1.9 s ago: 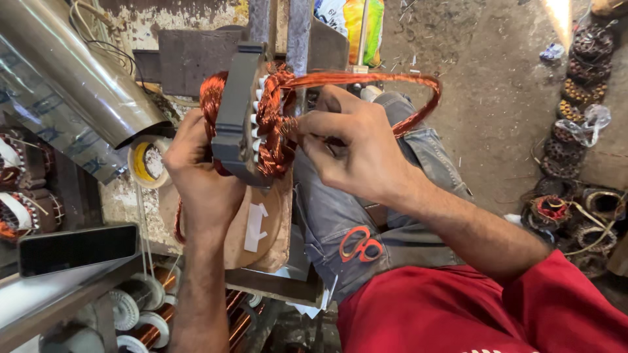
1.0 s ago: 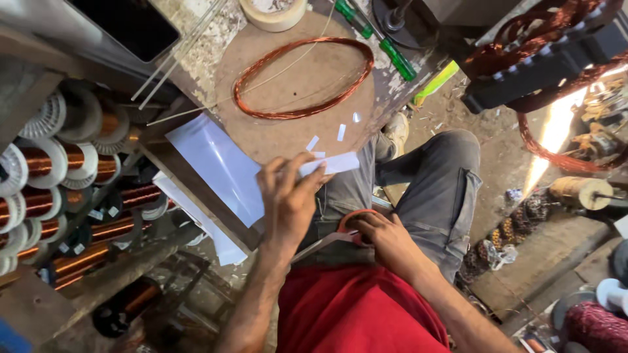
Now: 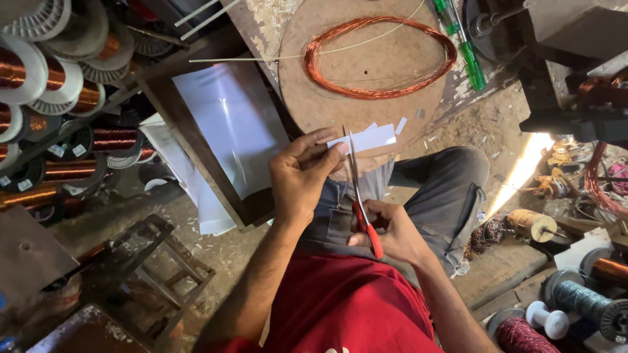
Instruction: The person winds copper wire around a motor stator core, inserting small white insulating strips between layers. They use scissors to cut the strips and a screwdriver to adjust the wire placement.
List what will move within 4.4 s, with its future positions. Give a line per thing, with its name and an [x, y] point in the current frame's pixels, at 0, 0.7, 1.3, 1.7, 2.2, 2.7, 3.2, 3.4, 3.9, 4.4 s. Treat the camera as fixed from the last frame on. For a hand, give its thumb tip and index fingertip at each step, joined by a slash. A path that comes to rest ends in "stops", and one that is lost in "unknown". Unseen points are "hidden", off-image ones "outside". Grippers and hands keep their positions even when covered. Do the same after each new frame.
orange-handled scissors: [360, 206] [369, 204] [375, 199] [369, 201] [368, 221] [367, 254] stops
long white insulating strip: [363, 140] [370, 123] stops
small white insulating piece: hidden [352, 147] [359, 144] [371, 147] [377, 146] [421, 191] [442, 268] [438, 299] [437, 316] [462, 259]
left hand: [339, 149]/[332, 132] [345, 148]/[344, 133] [359, 144]/[361, 131] [369, 149]/[365, 138] [371, 154]/[370, 137] [412, 197]/[415, 177] [434, 262]/[449, 262] [438, 291]/[447, 293] [437, 316]/[444, 313] [450, 250]/[465, 248]
right hand: [350, 243]/[357, 223] [352, 239]/[359, 218] [357, 228]/[368, 220] [353, 236]/[366, 222] [368, 238]/[374, 222] [432, 205]/[435, 184] [440, 277]/[444, 260] [436, 303]/[444, 296] [432, 316]/[437, 309] [461, 264]/[472, 256]

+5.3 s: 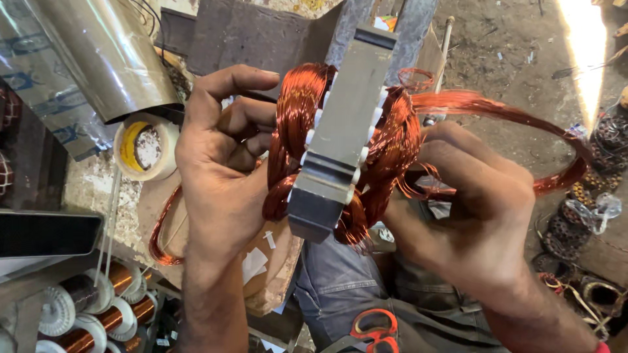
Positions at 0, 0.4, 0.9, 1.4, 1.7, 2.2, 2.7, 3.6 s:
copper wire coil loop: [500, 142] [500, 142] [465, 163] [423, 170] [424, 167] [403, 166] [408, 181] [443, 199]
long white insulating strip: [253, 263] [253, 263] [253, 263] [253, 263] [253, 263] [253, 263] [253, 263] [245, 285]
left hand: [298, 137]/[263, 88] [302, 143]/[267, 102] [313, 146]/[305, 117] [314, 114]/[310, 96] [304, 111]/[295, 102] [305, 115]/[296, 103] [313, 116]/[324, 93] [242, 315]/[228, 305]
right hand: [395, 200]/[406, 165] [401, 202]/[386, 177] [410, 193]/[421, 145] [422, 126]/[405, 114] [415, 139]/[410, 128] [417, 140]/[414, 126] [435, 160]/[438, 144] [389, 338]/[373, 317]

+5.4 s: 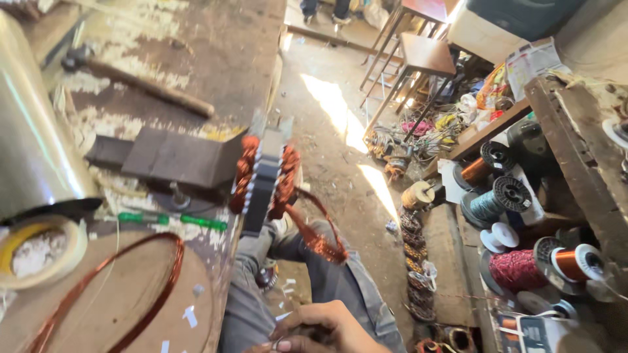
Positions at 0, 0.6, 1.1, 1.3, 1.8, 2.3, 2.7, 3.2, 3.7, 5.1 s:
copper wire coil loop: [319, 227] [319, 227] [319, 227] [319, 227] [319, 227] [319, 227] [319, 227] [277, 224] [280, 239] [268, 249]
small white insulating piece: [275, 345] [281, 319] [265, 228] hidden hidden hidden hidden hidden hidden hidden
right hand: [285, 348]/[276, 338] [298, 314]/[285, 310] [277, 231]/[274, 223] [259, 185]/[257, 173] [253, 180]/[249, 170] [251, 176]/[251, 168] [248, 173]/[264, 171] [319, 231]/[305, 230] [348, 221]/[340, 228] [318, 266]/[318, 260]

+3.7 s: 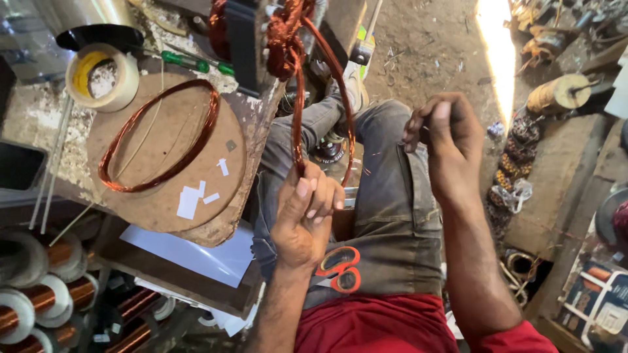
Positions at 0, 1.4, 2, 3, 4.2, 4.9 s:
copper wire coil loop: [322, 118] [311, 125] [320, 95] [352, 97] [308, 54] [311, 52]
left hand: [304, 180]/[314, 183] [335, 169]/[337, 151] [258, 113]/[357, 97] outside [174, 19]/[188, 1] [196, 39]/[206, 33]
right hand: [431, 107]/[415, 116] [370, 159]/[373, 151] [387, 119]/[388, 91] [443, 140]/[403, 71] [296, 83]/[297, 59] [308, 84]/[307, 62]

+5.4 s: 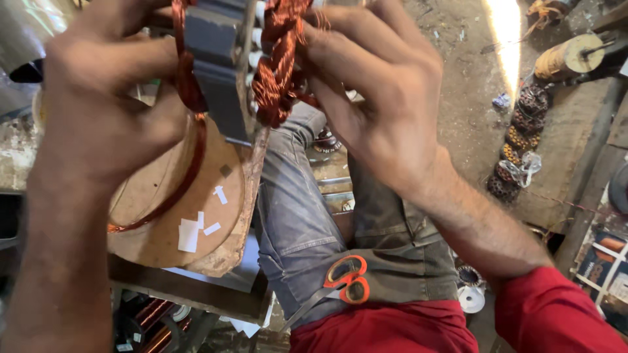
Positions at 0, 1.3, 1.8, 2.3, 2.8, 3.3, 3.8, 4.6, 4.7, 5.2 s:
copper wire coil loop: [309, 88] [331, 98] [317, 93] [318, 104] [343, 96] [334, 108] [366, 66] [333, 57] [321, 54] [314, 76]
left hand: [207, 73]/[205, 52] [204, 49]/[200, 38] [212, 72]/[214, 53] [191, 85]/[184, 75] [260, 115]/[238, 39] [236, 121]/[207, 12] [259, 118]/[272, 56] [236, 69]/[236, 50] [242, 68]/[229, 45] [233, 73]/[231, 59]
right hand: [318, 71]/[302, 34] [329, 34]/[337, 27] [293, 53]/[321, 11] [319, 180]/[344, 150] [447, 107]/[364, 96] [354, 174]/[364, 148] [442, 106]/[368, 30] [325, 94]/[335, 40] [328, 102]/[328, 61] [324, 106]/[325, 74]

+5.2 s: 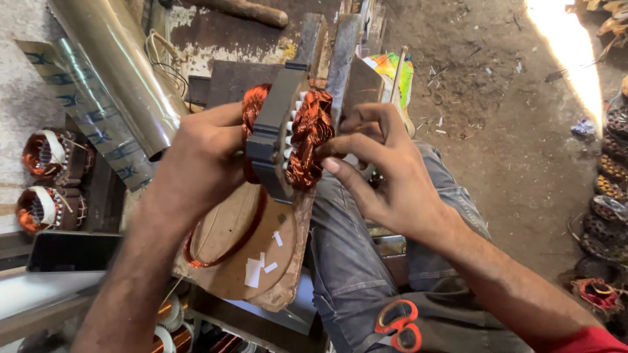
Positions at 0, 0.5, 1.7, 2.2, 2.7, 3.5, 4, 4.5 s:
orange-handled scissors: [386, 335] [386, 335] [386, 335] [371, 320] [357, 310] [376, 327] stops
long white insulating strip: [252, 273] [252, 273] hidden [241, 311] [249, 291] [237, 289] stops
left hand: [273, 149]/[271, 141] [288, 162]/[293, 144] [231, 257]/[222, 242] [235, 316]/[226, 309] [250, 306]/[244, 294] [263, 316]/[255, 305] [320, 302]/[313, 291] [321, 295]/[316, 290]
right hand: [333, 169]/[330, 147] [336, 177]/[331, 161] [375, 291]/[373, 276] [409, 324]/[380, 307] outside/[372, 321] [409, 339]/[378, 321] [362, 279]/[356, 260] [361, 284]/[352, 273]

